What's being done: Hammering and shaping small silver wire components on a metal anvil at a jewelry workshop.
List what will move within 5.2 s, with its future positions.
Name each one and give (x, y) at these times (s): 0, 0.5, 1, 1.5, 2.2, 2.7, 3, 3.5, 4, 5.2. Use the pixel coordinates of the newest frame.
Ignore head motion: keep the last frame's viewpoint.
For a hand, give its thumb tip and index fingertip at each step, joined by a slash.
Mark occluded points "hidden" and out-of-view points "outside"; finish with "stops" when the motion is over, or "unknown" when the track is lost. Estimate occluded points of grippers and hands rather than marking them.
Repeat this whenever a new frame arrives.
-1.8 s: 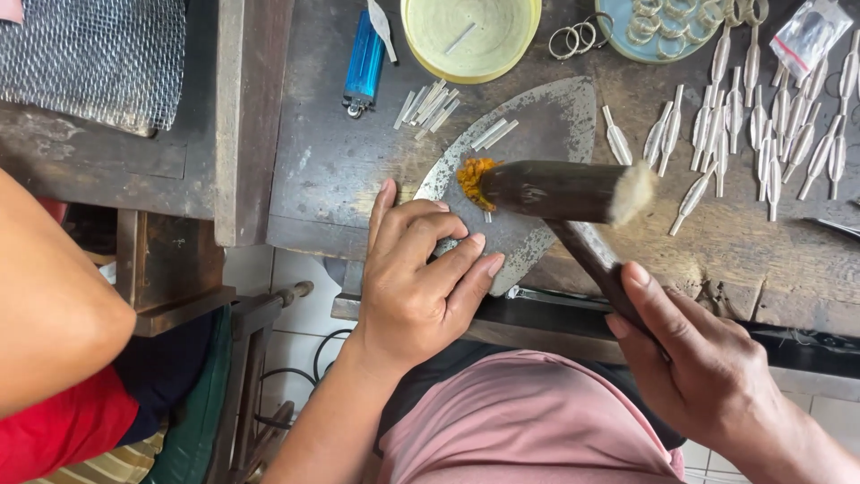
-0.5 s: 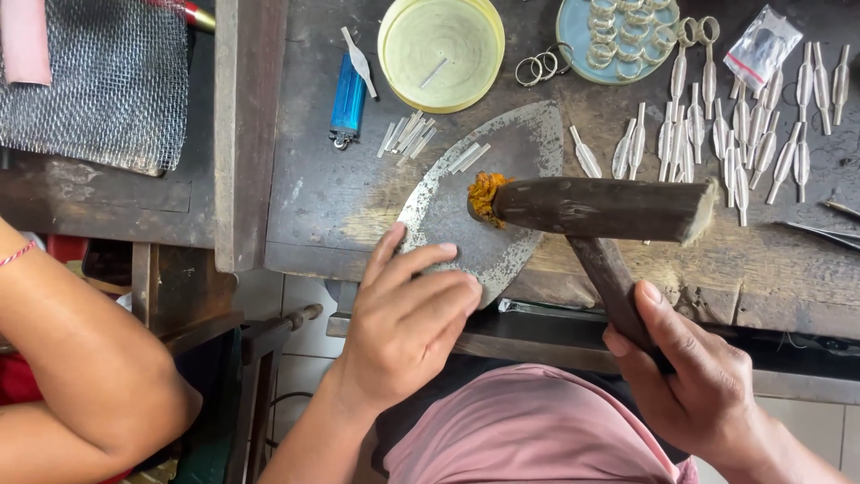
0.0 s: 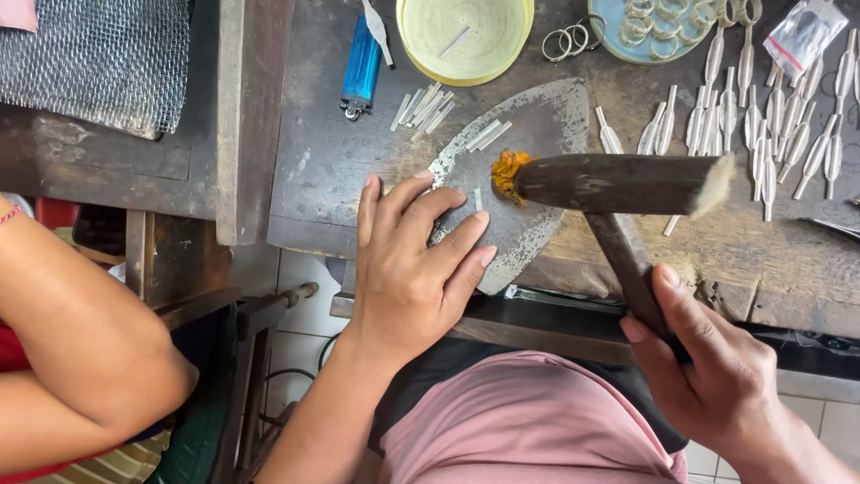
hammer with orange wrap on its head: (607, 202) (544, 191) (536, 188) (534, 209) (548, 231) (538, 229) (534, 223) (549, 199) (534, 229) (616, 207)
left hand: (490, 244)/(482, 226) (473, 247)/(463, 240) (463, 244)/(455, 242) (463, 242)/(456, 245) (450, 245)/(437, 260) (445, 242)/(434, 261) (447, 243)/(433, 261) (445, 242)/(434, 262) (449, 243)/(439, 255) (495, 300)/(486, 300)
right hand: (640, 323)/(667, 277) (604, 317)/(618, 261) (601, 317)/(610, 260) (602, 330)/(610, 275) (614, 337)/(625, 290) (608, 338)/(617, 287) (604, 337)/(613, 278) (612, 317)/(628, 265) (602, 334)/(610, 282) (641, 332)/(682, 291)

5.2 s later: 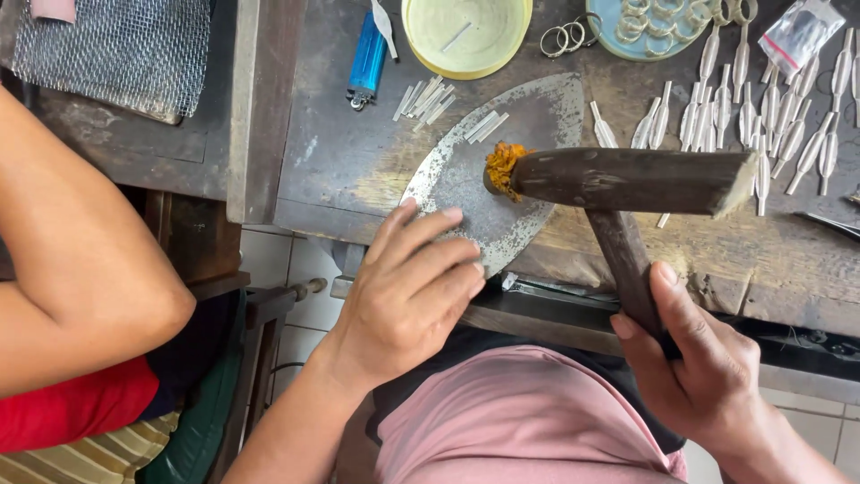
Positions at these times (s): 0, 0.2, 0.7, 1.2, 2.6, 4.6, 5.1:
hammer with orange wrap on its head: (607, 198) (615, 186) (583, 187) (556, 206) (578, 70) hidden hidden
left hand: (481, 276)/(473, 277) (484, 207)/(477, 206) (494, 229)/(488, 211) (461, 219)/(458, 208) (436, 135)/(439, 130) (440, 13)/(464, 5) (455, 11)/(467, 10)
right hand: (630, 321)/(668, 279) (639, 312)/(677, 269) (637, 300)/(657, 247) (617, 312)/(630, 259) (637, 238)/(643, 133) unknown

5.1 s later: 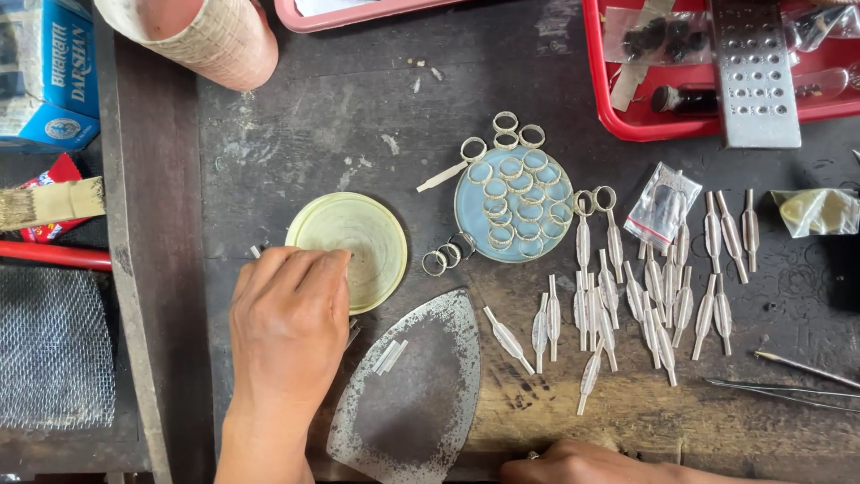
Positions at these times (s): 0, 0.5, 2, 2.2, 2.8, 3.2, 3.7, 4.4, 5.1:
hammer with orange wrap on its head: hidden hidden (409, 438) (416, 379) (519, 405) (523, 452) (465, 451) (453, 466) (486, 481)
short flat silver strip: hidden hidden hidden (399, 447) outside outside outside hidden hidden
left hand: (333, 263)/(342, 266) (333, 263)/(344, 257) (385, 419)/(370, 408) (384, 448)/(387, 435) outside outside outside outside outside/(398, 470)

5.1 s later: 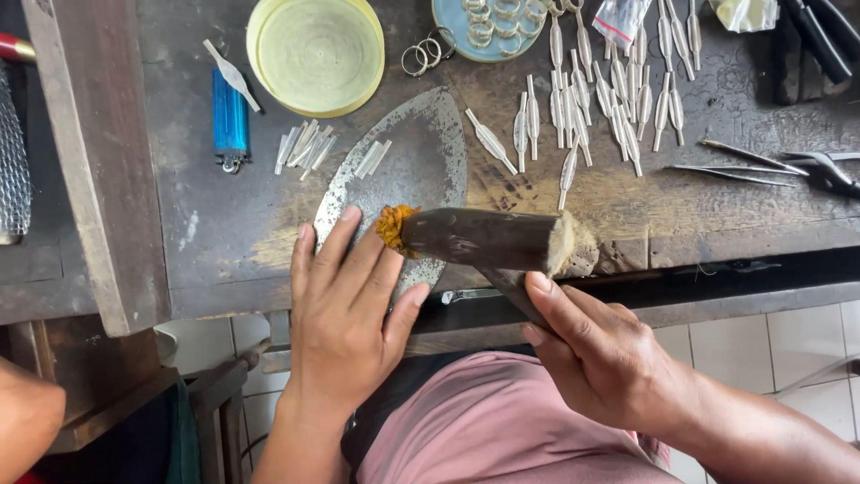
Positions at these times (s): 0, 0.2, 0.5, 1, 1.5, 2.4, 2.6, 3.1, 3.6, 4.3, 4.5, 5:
hammer with orange wrap on its head: (486, 253) (496, 244) (495, 236) (490, 222) (427, 214) (461, 245) (448, 253) (472, 254) (435, 218) (454, 266) (457, 282) (520, 195)
left hand: (417, 285)/(397, 252) (427, 314)/(413, 285) (390, 267)/(391, 263) (405, 279)/(393, 248) (396, 280)/(386, 261) (361, 280)/(343, 264) (365, 295)/(306, 230) (514, 273)/(448, 286) (482, 207)/(458, 238) (498, 265)/(474, 292) (505, 277)/(475, 302) (424, 303)/(385, 227)
right hand: (537, 331)/(537, 278) (543, 329)/(548, 274) (544, 327)/(548, 271) (541, 309)/(546, 255) (499, 310)/(483, 249) (516, 328)/(502, 275) (513, 331)/(499, 280) (511, 332)/(496, 303) (495, 316)/(478, 253) (511, 349)/(490, 293) (514, 352)/(494, 298) (556, 312)/(578, 252)

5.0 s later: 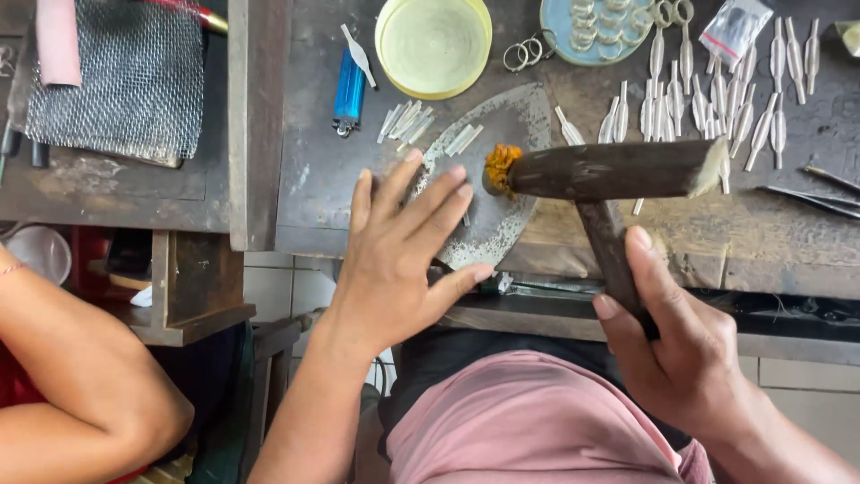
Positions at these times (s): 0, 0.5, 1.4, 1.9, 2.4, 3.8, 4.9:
hammer with orange wrap on its head: (595, 188) (581, 198) (531, 180) (526, 195) (522, 235) (602, 179) (520, 155)
short flat silver strip: (458, 206) (458, 206) (458, 206) (458, 206) (458, 206) (458, 206) (513, 298)
left hand: (488, 270)/(467, 195) (469, 254)/(473, 255) (605, 174)/(563, 204) (564, 178)/(544, 214) (563, 198)/(540, 240) (455, 219)/(447, 180) (501, 301)/(507, 300)
right hand: (612, 305)/(645, 247) (603, 310)/(629, 248) (562, 297)/(562, 233) (557, 313)/(551, 248) (557, 324)/(550, 263) (617, 296)/(648, 237) (532, 290)/(563, 198)

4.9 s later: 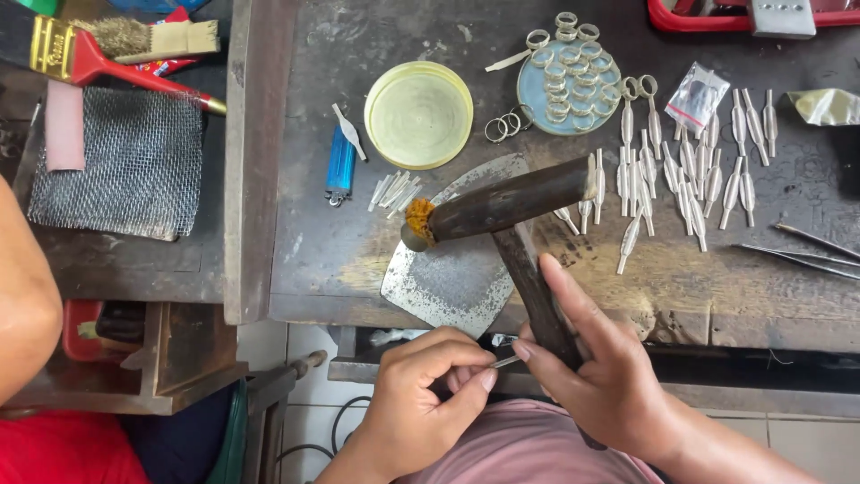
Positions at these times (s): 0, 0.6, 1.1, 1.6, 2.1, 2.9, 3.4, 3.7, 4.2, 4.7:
hammer with orange wrap on its head: (505, 219) (496, 222) (582, 189) (571, 205) (534, 257) (576, 225) (601, 194) (611, 189) (609, 180) (596, 179)
short flat silver strip: (504, 362) hidden hidden hidden (442, 265) (408, 219) (390, 194) hidden hidden hidden
short flat silver strip: (450, 205) (450, 205) (450, 205) (450, 205) (450, 205) (450, 205) (450, 205) (453, 202) (455, 236) (459, 276)
left hand: (492, 368)/(497, 367) (499, 347)/(503, 346) (459, 276)/(466, 272) (432, 256)/(443, 251) (426, 282)/(430, 269) (446, 326)/(440, 331) (396, 207)/(391, 195) (442, 208)/(443, 207) (446, 229)/(444, 242) (457, 293)/(448, 289)
right hand: (523, 351)/(548, 262) (516, 334)/(548, 268) (585, 320)/(627, 241) (583, 330)/(616, 255) (574, 348)/(588, 292) (591, 327)/(624, 266) (591, 323)/(639, 237) (593, 316)/(646, 229) (596, 314)/(645, 224) (585, 314)/(632, 225)

